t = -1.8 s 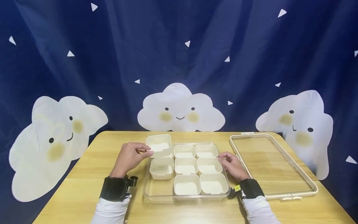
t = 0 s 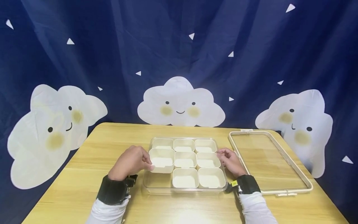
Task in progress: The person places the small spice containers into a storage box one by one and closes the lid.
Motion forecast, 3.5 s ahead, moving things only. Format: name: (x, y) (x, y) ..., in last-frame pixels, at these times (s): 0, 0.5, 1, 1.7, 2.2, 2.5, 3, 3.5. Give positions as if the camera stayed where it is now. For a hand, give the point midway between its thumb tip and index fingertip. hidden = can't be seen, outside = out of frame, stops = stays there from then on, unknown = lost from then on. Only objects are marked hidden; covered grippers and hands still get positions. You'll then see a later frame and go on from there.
small white spice container: (162, 160) (161, 165) (160, 171) (161, 173) stops
left hand: (149, 169) (146, 176) (144, 181) (146, 184) (149, 181) (150, 180) (160, 162) (192, 145)
right hand: (217, 154) (217, 154) (217, 154) (217, 154) (218, 153) (219, 153) (219, 153) (251, 147)

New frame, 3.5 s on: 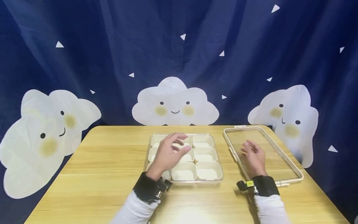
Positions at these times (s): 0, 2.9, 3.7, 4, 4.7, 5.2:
clear lid with white rim: (261, 154) (262, 153) (255, 149) (249, 152) (230, 159) (220, 155)
left hand: (188, 143) (247, 168) (233, 157) (213, 144) (181, 131) (179, 135)
right hand: (245, 143) (296, 163) (291, 156) (284, 152) (264, 149) (261, 142)

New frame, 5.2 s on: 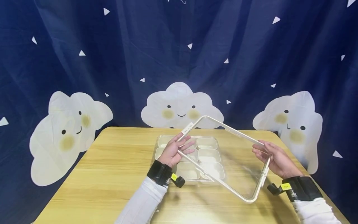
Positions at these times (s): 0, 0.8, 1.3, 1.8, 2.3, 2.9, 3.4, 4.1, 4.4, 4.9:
clear lid with white rim: (223, 156) (201, 143) (195, 146) (191, 149) (189, 152) stops
left hand: (184, 135) (163, 137) (156, 137) (153, 144) (151, 149) (151, 150) (150, 148) (151, 150) stops
right hand: (262, 143) (235, 139) (230, 141) (226, 143) (223, 145) (220, 147) (222, 145) (223, 146) (222, 148) (223, 149)

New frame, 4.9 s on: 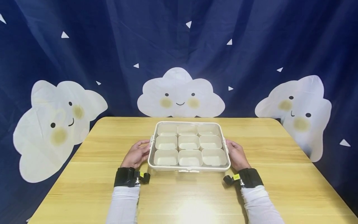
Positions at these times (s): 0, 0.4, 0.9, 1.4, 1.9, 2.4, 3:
right hand: (224, 140) (223, 140) (213, 138) (187, 162) (182, 130) (180, 131) unknown

